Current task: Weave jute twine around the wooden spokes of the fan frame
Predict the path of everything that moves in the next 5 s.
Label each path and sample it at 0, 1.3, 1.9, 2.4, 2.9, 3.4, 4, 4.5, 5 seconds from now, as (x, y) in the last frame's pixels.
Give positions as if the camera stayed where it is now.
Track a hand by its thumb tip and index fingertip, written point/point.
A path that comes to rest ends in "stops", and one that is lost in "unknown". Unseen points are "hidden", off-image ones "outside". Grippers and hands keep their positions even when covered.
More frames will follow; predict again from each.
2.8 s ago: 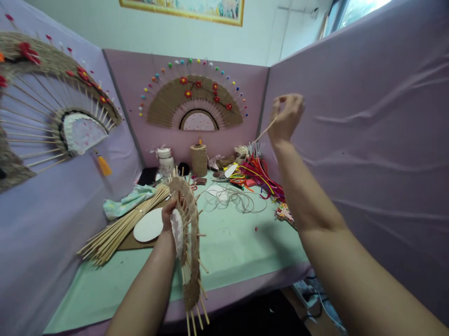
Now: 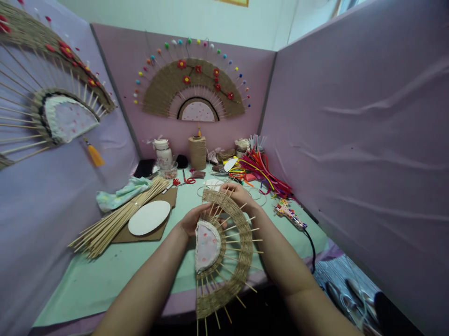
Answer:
semicircular jute-woven fan frame with wooden spokes: (222, 250) (224, 259) (222, 263) (222, 263) stops
left hand: (212, 204)/(227, 210) (219, 206)/(233, 206) (223, 213)/(237, 213) (223, 205)/(235, 206) (224, 204)/(232, 205) (228, 206)/(225, 204) (226, 205)/(222, 205) (222, 200)/(223, 204) (223, 204)/(222, 203)
right hand: (220, 190)/(222, 193) (222, 189)/(224, 189) (219, 196)/(221, 196) (217, 198)/(219, 198) (217, 197)/(222, 196) (220, 196)/(224, 195) (230, 195)/(234, 198) (229, 207)/(233, 207) (231, 207)/(233, 208)

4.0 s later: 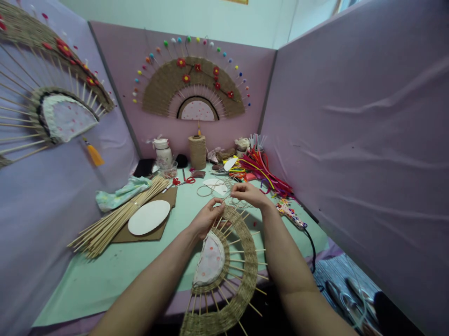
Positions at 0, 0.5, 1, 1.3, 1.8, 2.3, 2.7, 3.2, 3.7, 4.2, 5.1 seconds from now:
semicircular jute-woven fan frame with wooden spokes: (226, 264) (226, 266) (224, 266) (223, 265) (221, 264) (221, 263) (219, 262) (216, 265) (215, 266) (215, 266) (221, 254)
left hand: (226, 204)/(222, 204) (222, 200)/(223, 204) (223, 204)/(222, 203) (225, 207)/(226, 201) (222, 205)/(222, 202) (223, 206)/(222, 203) (219, 203)/(219, 200) (217, 205)/(213, 200) (217, 208)/(211, 200) (217, 208)/(212, 201) (209, 201)/(211, 192)
right hand: (230, 195)/(234, 198) (230, 206)/(233, 207) (231, 206)/(233, 207) (233, 210)/(230, 209) (233, 204)/(229, 204) (233, 197)/(233, 198) (232, 200)/(232, 202) (230, 211)/(227, 211) (230, 211)/(227, 212) (232, 203)/(230, 204) (227, 210)/(228, 211)

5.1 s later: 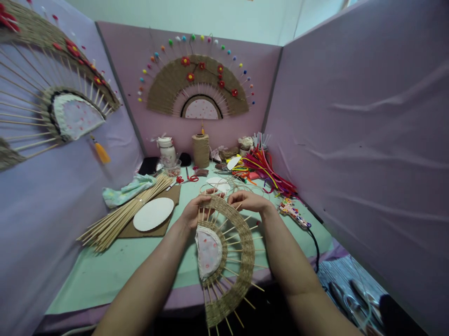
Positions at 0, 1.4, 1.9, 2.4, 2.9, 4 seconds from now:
semicircular jute-woven fan frame with wooden spokes: (224, 251) (219, 229) (218, 227) (217, 217) (218, 209) (217, 209)
left hand: (212, 199)/(215, 190) (193, 188)/(198, 182) (189, 185)/(194, 178) (185, 185)/(189, 175) (180, 184)/(176, 181) (205, 191)/(202, 176)
right hand: (230, 208)/(231, 209) (232, 187)/(232, 189) (237, 182)/(232, 192) (233, 191)/(230, 189) (234, 186)/(231, 185) (217, 188)/(213, 188)

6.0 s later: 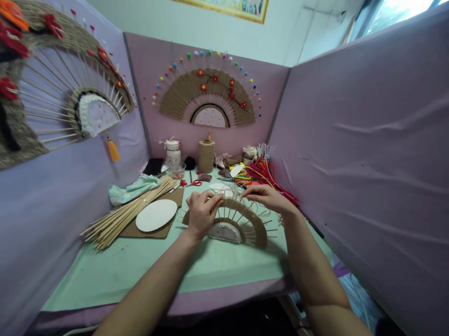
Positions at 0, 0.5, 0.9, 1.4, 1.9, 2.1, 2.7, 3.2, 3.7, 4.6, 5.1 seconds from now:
semicircular jute-woven fan frame with wooden spokes: (228, 221) (226, 219) (225, 217) (219, 211) (220, 213) (221, 212) (221, 212) (219, 208) (221, 206) (221, 205) (226, 201)
long strand of jute twine: (236, 195) (236, 195) (235, 192) (232, 189) (232, 193) (238, 194) (240, 194) (237, 192) (240, 193) (247, 196) (255, 195)
left hand: (221, 201)/(223, 195) (217, 199)/(219, 193) (221, 201)/(221, 187) (224, 193)/(226, 179) (223, 194)/(228, 187) (224, 194)/(228, 193) (224, 194)/(227, 193) (223, 192)/(226, 192) (231, 199)/(234, 187) (235, 191)/(235, 190) (229, 183)/(230, 183)
right hand: (246, 198)/(242, 198) (243, 209)/(239, 205) (237, 203)/(233, 201) (234, 197)/(231, 195) (237, 198)/(236, 194) (244, 193)/(241, 191) (250, 191)/(246, 187) (244, 202)/(244, 203) (242, 201)/(243, 203) (258, 197)/(255, 203) (271, 193)/(262, 196)

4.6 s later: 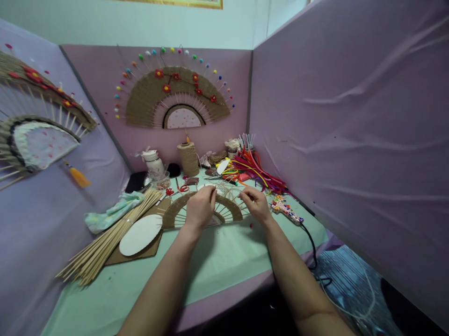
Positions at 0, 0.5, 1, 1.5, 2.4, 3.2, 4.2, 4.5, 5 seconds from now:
semicircular jute-woven fan frame with wooden spokes: (204, 209) (206, 205) (202, 200) (195, 202) (196, 201) (195, 193) (178, 188) stops
long strand of jute twine: (230, 194) (236, 192) (242, 196) (237, 200) (240, 198) (228, 207) (243, 199) stops
left hand: (216, 192)/(217, 190) (205, 186)/(208, 185) (198, 173)/(199, 174) (188, 173)/(190, 174) (185, 173)/(187, 173) (174, 169)/(175, 166) (200, 194)/(201, 182) (200, 194)/(200, 181) (196, 194)/(197, 181)
right hand: (241, 193)/(240, 199) (251, 186)/(244, 191) (245, 183)/(241, 184) (234, 180)/(233, 182) (244, 185)/(237, 188) (221, 180)/(220, 186) (217, 186)/(218, 195) (217, 188)/(218, 199) (216, 190)/(218, 188)

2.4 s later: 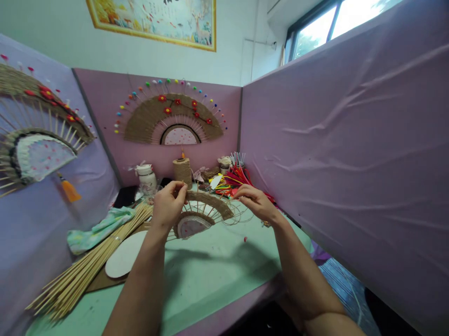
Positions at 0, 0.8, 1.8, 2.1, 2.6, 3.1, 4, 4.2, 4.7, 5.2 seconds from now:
semicircular jute-woven fan frame with wooden spokes: (196, 215) (194, 207) (176, 202) (176, 203) (174, 202) (171, 202) (165, 199) (164, 200) (162, 200) (167, 200)
long strand of jute twine: (236, 211) (225, 220) (239, 213) (238, 214) (239, 213) (238, 215) (217, 214) (215, 213) (235, 214) (235, 214)
left hand: (186, 187)/(187, 187) (176, 183)/(177, 180) (198, 208)/(198, 196) (197, 208)/(198, 196) (194, 208)/(195, 196) (189, 207)/(191, 195) (191, 206)/(194, 196) (193, 206)/(194, 195) (185, 204)/(186, 194) (188, 207)/(190, 196)
right hand: (240, 198)/(234, 201) (219, 194)/(217, 200) (215, 200)/(214, 209) (215, 202)/(215, 213) (213, 204)/(214, 202) (215, 206)/(214, 203) (218, 204)/(214, 204) (217, 205)/(213, 202) (212, 208)/(210, 208) (210, 207)/(210, 212)

